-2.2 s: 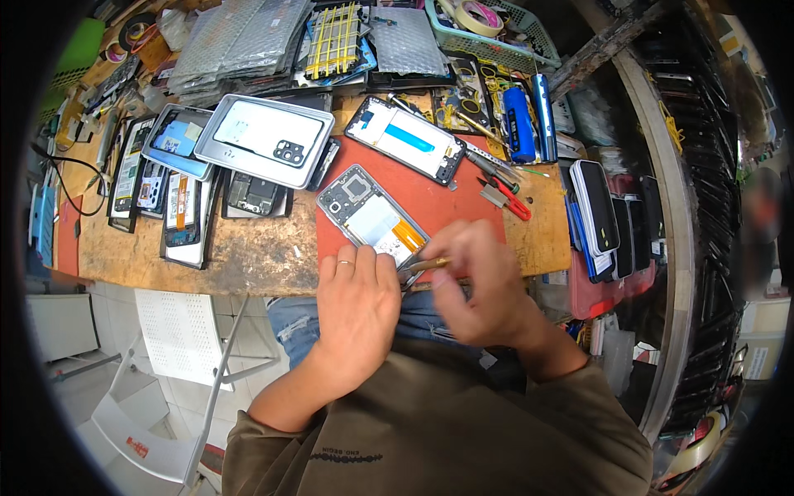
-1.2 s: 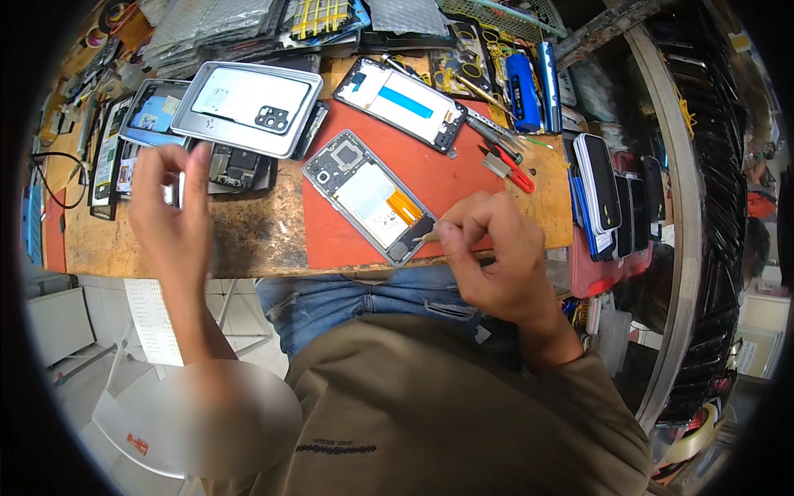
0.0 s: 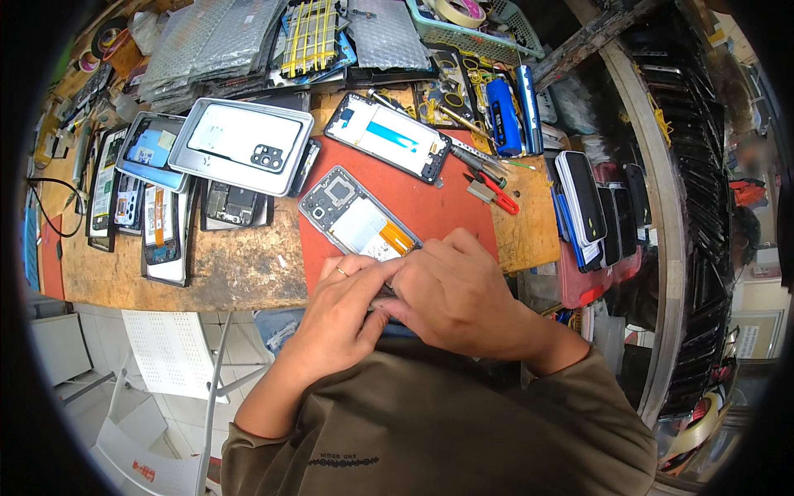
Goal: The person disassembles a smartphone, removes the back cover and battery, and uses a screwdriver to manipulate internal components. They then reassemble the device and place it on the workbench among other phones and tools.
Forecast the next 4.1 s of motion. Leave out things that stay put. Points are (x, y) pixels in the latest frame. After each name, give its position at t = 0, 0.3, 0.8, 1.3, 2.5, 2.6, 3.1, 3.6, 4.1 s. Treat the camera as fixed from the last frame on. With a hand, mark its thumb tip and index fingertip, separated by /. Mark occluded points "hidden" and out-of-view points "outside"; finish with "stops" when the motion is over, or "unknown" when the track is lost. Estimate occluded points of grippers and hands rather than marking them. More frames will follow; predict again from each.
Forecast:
small brass screwdriver: hidden hidden (406, 274) (497, 207) (474, 219) (514, 218) hidden hidden hidden
black plastic speaker cover: (406, 272) (406, 272) (406, 272) (406, 272) (406, 272) (406, 272) (406, 272) (406, 272) (197, 138)
left hand: (383, 305)/(400, 263) (398, 291)/(405, 239) (378, 298)/(380, 285) (371, 280)/(369, 274) (170, 175)/(170, 162) (216, 217)/(216, 203) (384, 292)/(383, 268) (398, 291)/(397, 279) (168, 144)/(168, 139)
right hand: (405, 299)/(404, 284) (396, 314)/(400, 298) (420, 285)/(423, 272) (482, 212)/(478, 203) (468, 216)/(463, 207) (489, 211)/(485, 199) (418, 280)/(409, 256) (416, 286)/(410, 259) (380, 294)/(409, 209)

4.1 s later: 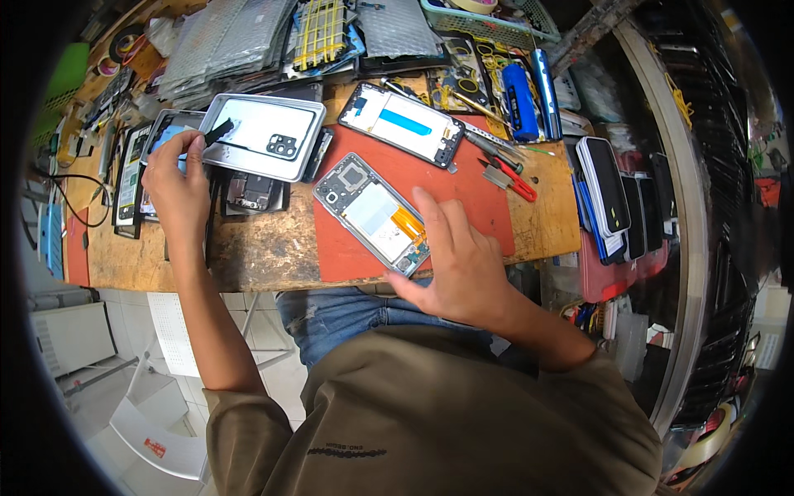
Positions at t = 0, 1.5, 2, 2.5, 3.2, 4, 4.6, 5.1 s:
opened smartphone with orange flex cable: (376, 215) (410, 249) stops
small brass screwdriver: hidden (397, 190) (390, 197) (383, 204) hidden hidden hidden hidden
left hand: (190, 138)/(190, 133) (361, 215)/(368, 197) (380, 210)/(362, 150) (350, 208)/(353, 197) (269, 175)/(274, 151) (337, 211)/(345, 173) (359, 219)/(358, 172) (375, 202)/(363, 170)
right hand: (394, 279)/(422, 194) (389, 194)/(377, 172) (369, 224)/(363, 201) (398, 211)/(382, 185) (379, 181)/(380, 166) (373, 184)/(381, 170) (368, 215)/(366, 198) (382, 200)/(370, 185)

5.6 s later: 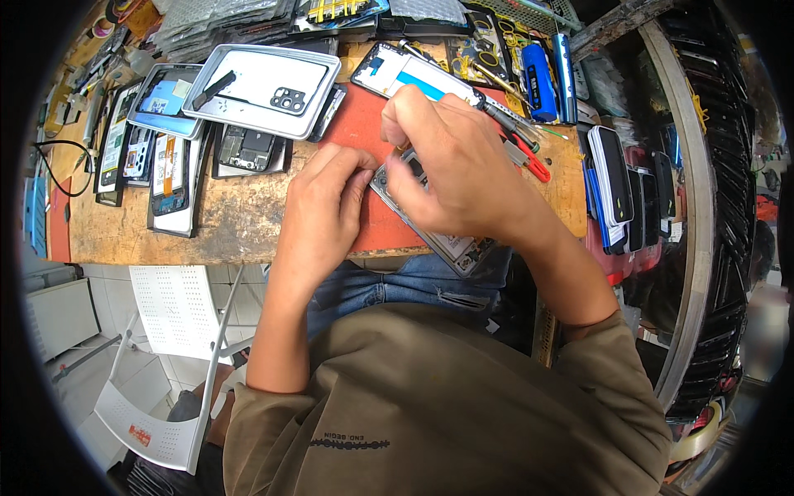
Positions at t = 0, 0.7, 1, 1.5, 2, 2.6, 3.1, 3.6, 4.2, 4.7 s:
small brass screwdriver: (403, 148) (416, 140) hidden hidden hidden (439, 117) hidden hidden hidden (452, 110)
left hand: (364, 175)/(365, 168) (366, 169)/(368, 161) (222, 113)/(227, 95) (388, 168)/(390, 120) (391, 159)/(381, 124) (382, 161)/(379, 157) (259, 99)/(248, 102) (402, 143)/(414, 116) (421, 138)/(427, 111) (394, 148)/(397, 135)
right hand: (405, 158)/(398, 131) (411, 123)/(430, 116) (407, 130)/(421, 120) (401, 150)/(402, 139) (393, 154)/(391, 124) (432, 109)/(451, 92) (425, 113)/(437, 96) (412, 139)/(418, 123) (425, 135)/(430, 105) (446, 112)/(458, 90)

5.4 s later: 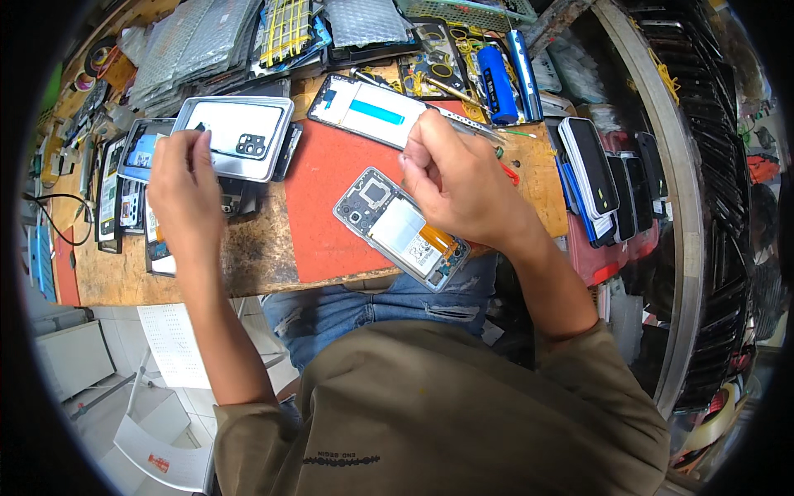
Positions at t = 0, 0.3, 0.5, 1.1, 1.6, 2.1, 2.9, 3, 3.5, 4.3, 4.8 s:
small brass screwdriver: hidden hidden hidden hidden (409, 175) (420, 166) hidden hidden hidden hidden (397, 191)
left hand: (201, 133)/(193, 129) (343, 188)/(372, 147) (364, 201)/(394, 164) (403, 191)/(404, 130) (381, 200)/(376, 191) (369, 188)/(363, 183) (334, 172)/(325, 167) (244, 143)/(238, 142) (337, 197)/(357, 171) (387, 200)/(385, 144) (379, 218)/(373, 200)
right hand: (410, 166)/(417, 151) (404, 169)/(409, 152) (404, 171)/(411, 153) (409, 198)/(403, 170) (419, 184)/(414, 156) (416, 152)/(434, 142) (418, 164)/(431, 155) (414, 180)/(425, 165) (393, 194)/(401, 177) (382, 209)/(378, 181) (385, 198)/(397, 176)

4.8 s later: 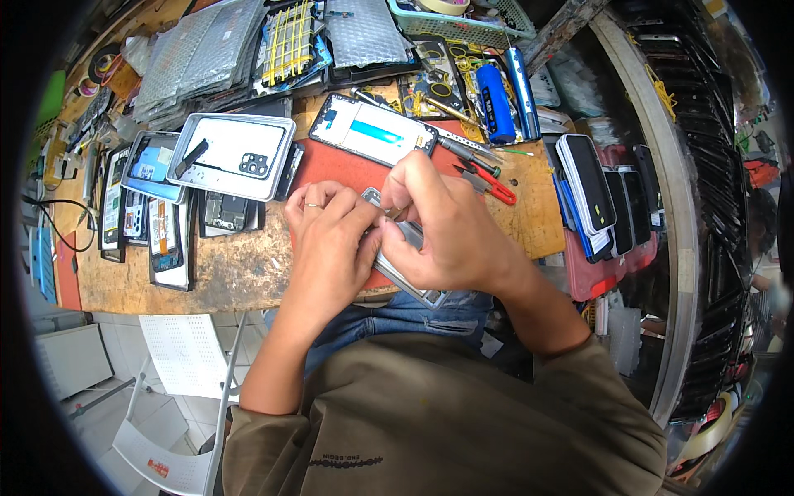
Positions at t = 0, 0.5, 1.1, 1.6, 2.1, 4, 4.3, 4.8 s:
small brass screwdriver: (396, 212) (401, 208) (397, 216) (393, 224) (383, 238) hidden hidden hidden
left hand: (379, 236)/(373, 218) (371, 230)/(370, 222) (378, 220)/(375, 214) (198, 164)/(191, 161) (325, 235)/(346, 195) (339, 256)/(353, 222) (353, 266)/(357, 212) (369, 248)/(362, 207)
right hand: (384, 219)/(396, 199) (407, 193)/(427, 187) (423, 176)/(440, 170) (394, 213)/(409, 204) (389, 225)/(405, 221) (360, 241)/(370, 231) (364, 275)/(356, 259) (366, 269)/(357, 249)

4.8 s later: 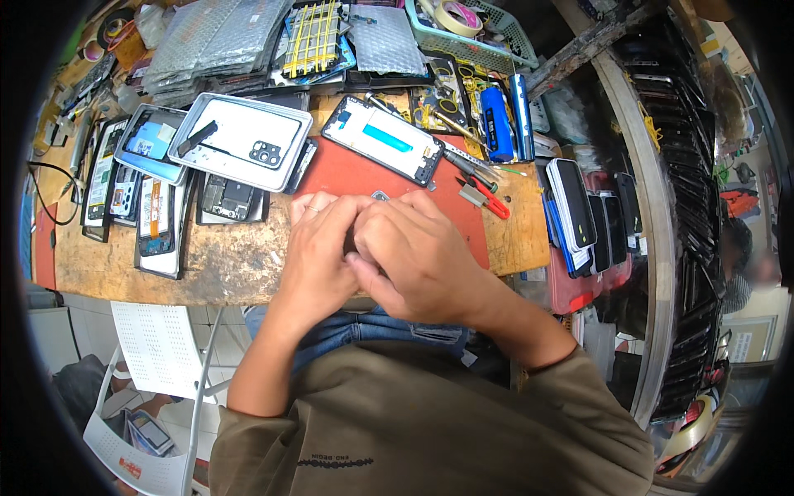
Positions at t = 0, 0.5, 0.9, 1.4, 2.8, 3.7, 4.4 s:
small brass screwdriver: hidden (378, 235) hidden hidden (355, 218) (430, 194) (507, 215)
left hand: (370, 250)/(369, 209) (359, 259)/(355, 249) (334, 243)/(331, 236) (235, 165)/(230, 158) (347, 228)/(343, 204) (338, 230)/(331, 217) (265, 174)/(262, 152)
right hand: (372, 269)/(370, 247) (390, 244)/(392, 227) (407, 204)/(422, 193) (373, 212)/(385, 200) (365, 222)/(362, 194) (425, 180)/(443, 175) (509, 192)/(519, 197)

